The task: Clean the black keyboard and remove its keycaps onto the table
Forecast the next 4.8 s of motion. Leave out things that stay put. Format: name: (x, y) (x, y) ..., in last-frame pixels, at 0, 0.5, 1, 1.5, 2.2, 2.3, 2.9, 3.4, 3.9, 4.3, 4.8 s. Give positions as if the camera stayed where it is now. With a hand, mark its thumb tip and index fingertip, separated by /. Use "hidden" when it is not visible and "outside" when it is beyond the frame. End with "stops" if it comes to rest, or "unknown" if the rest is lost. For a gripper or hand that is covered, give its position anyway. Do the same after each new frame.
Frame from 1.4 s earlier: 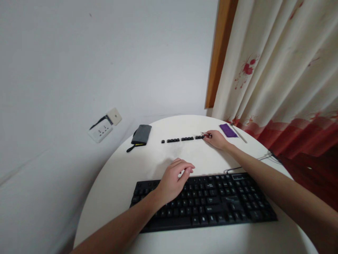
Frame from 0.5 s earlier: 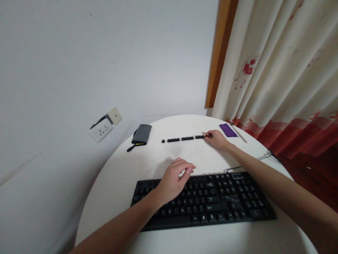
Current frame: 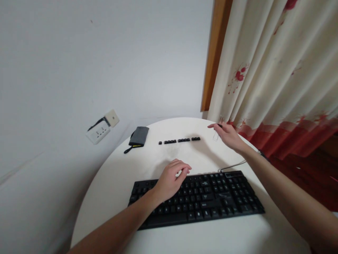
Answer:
wire keycap puller with black handle: (219, 126) (208, 163) (207, 162) (208, 155) (202, 164) (202, 164) (203, 163) (202, 163) (202, 164) (205, 163) (202, 168)
black keycap: (208, 176) (208, 176) (208, 176) (204, 170) (194, 174) (194, 174) (196, 177) (197, 181) (196, 177) (192, 171) (193, 171)
left hand: (188, 169)/(192, 172) (189, 169)/(192, 173) (189, 169)/(192, 173) (190, 170)/(193, 170) (193, 178)/(194, 171) (192, 178)/(194, 171) (193, 178)/(196, 176) (194, 182)/(197, 180) (193, 180)/(196, 177) (191, 174)/(192, 171) (193, 174)/(190, 169)
right hand: (215, 126)/(209, 128) (204, 166)/(205, 169) (203, 167)/(207, 173) (204, 156)/(205, 165) (198, 166)/(197, 173) (198, 166)/(196, 172) (198, 164)/(198, 172) (198, 164)/(197, 169) (197, 167)/(193, 168) (199, 162)/(196, 168) (195, 173)/(192, 171)

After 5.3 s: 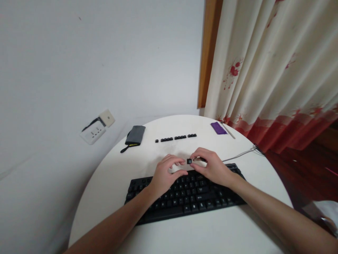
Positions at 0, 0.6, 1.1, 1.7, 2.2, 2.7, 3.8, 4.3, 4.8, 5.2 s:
wire keycap puller with black handle: (200, 159) (205, 132) (204, 133) (203, 133) (204, 133) (204, 133) (207, 154) (208, 157) (207, 154) (207, 148)
black keycap: (189, 161) (200, 133) stops
black keycap: hidden (207, 168) (207, 168) (207, 168) (207, 168) (207, 168) (207, 168) (207, 168) (207, 168) (203, 162)
left hand: (187, 170)/(184, 164) (181, 164)/(185, 168) (181, 164)/(185, 169) (181, 165)/(186, 170) (182, 164)/(186, 170) (181, 165)/(185, 171) (182, 165)/(186, 172) (182, 166)/(186, 173) (183, 166)/(186, 174) (185, 168)/(188, 172)
right hand: (194, 162)/(191, 159) (201, 136)/(201, 135) (200, 135)/(200, 136) (200, 136)/(202, 137) (200, 136)/(201, 137) (200, 136)/(200, 136) (204, 157)/(203, 159) (206, 162)/(205, 166) (203, 157)/(207, 163) (205, 148)/(206, 157)

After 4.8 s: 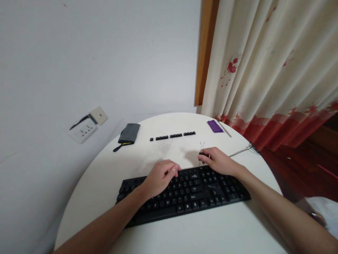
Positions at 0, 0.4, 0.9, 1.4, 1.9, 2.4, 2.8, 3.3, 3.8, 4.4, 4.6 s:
wire keycap puller with black handle: (202, 153) (203, 147) (191, 165) (194, 160) (193, 161) (192, 161) (190, 169) (218, 130) (204, 129) stops
black keycap: (202, 168) (198, 162) (181, 172) (182, 172) (182, 174) (180, 169) (181, 171) (206, 129) (199, 130) stops
left hand: (177, 166)/(180, 174) (179, 168)/(182, 172) (184, 177)/(182, 170) (183, 175)/(185, 170) (184, 176)/(185, 174) (183, 174)/(182, 168) (185, 176)/(180, 170) (174, 163)/(179, 165) stops
right hand: (198, 156)/(202, 163) (200, 147)/(201, 156) (188, 168)/(187, 176) (188, 161)/(188, 168) (187, 162)/(185, 165) (189, 164)/(184, 165) (185, 174)/(180, 171) (207, 132)/(206, 129) (201, 132)/(201, 131) stops

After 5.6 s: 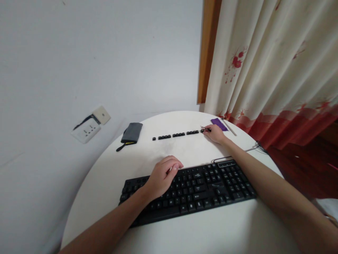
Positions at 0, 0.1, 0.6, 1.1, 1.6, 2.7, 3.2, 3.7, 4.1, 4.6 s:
wire keycap puller with black handle: (208, 129) (207, 129) (210, 127) (215, 127) (212, 152) (209, 148) (197, 165) (195, 163) (195, 163) (196, 161)
black keycap: (210, 166) (210, 166) (210, 166) (210, 166) (210, 166) (209, 164) (183, 168) (183, 170) (182, 169) (185, 171)
left hand: (177, 165)/(182, 170) (177, 165)/(183, 170) (178, 165)/(182, 170) (178, 166)/(182, 171) (179, 166)/(183, 172) (182, 169)/(185, 176) (186, 176)/(184, 167) (185, 173)/(186, 166) stops
right hand: (204, 133)/(203, 131) (204, 133)/(203, 130) (206, 130)/(205, 127) (214, 129)/(204, 128) (208, 156)/(205, 157) (204, 149)/(208, 157) (192, 167)/(192, 173) (190, 165)/(185, 166) (190, 164)/(183, 163) (191, 162)/(186, 162)

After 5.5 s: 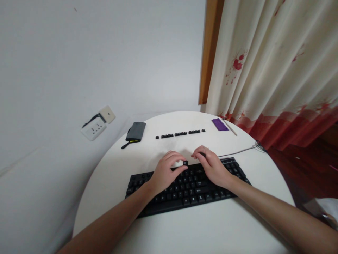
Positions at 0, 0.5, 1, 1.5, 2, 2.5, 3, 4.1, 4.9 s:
wire keycap puller with black handle: (201, 154) (195, 163) (195, 163) (201, 154) (212, 127) (210, 128) stops
black keycap: (185, 163) (186, 166) (186, 164) (192, 156) (209, 129) stops
right hand: (197, 154)/(195, 159) (190, 168)/(188, 167) (191, 167)/(186, 164) (195, 157)/(192, 155) (210, 130)/(209, 129) stops

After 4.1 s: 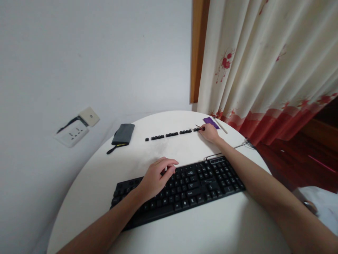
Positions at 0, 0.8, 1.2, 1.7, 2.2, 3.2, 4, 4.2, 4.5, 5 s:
wire keycap puller with black handle: (201, 128) (201, 128) (202, 128) (214, 116) (209, 142) (206, 147) (191, 167) (191, 161) (190, 159) (189, 159)
black keycap: (203, 163) (203, 163) (203, 163) (203, 163) (203, 163) (206, 162) (181, 172) (179, 171) (180, 171) (180, 175)
left hand: (173, 167)/(178, 165) (173, 167)/(178, 166) (173, 167)/(178, 166) (173, 167)/(178, 166) (173, 167)/(178, 166) (174, 168)/(179, 169) (181, 177)/(178, 169) (180, 176)/(180, 170) (179, 174)/(180, 169) (180, 177)/(183, 174)
right hand: (200, 131)/(200, 130) (200, 131)/(200, 130) (200, 131)/(200, 131) (210, 118)/(207, 119) (207, 144)/(203, 144) (203, 151)/(208, 157) (185, 169)/(183, 175) (186, 165)/(185, 169) (185, 162)/(186, 167) (184, 162)/(186, 169)

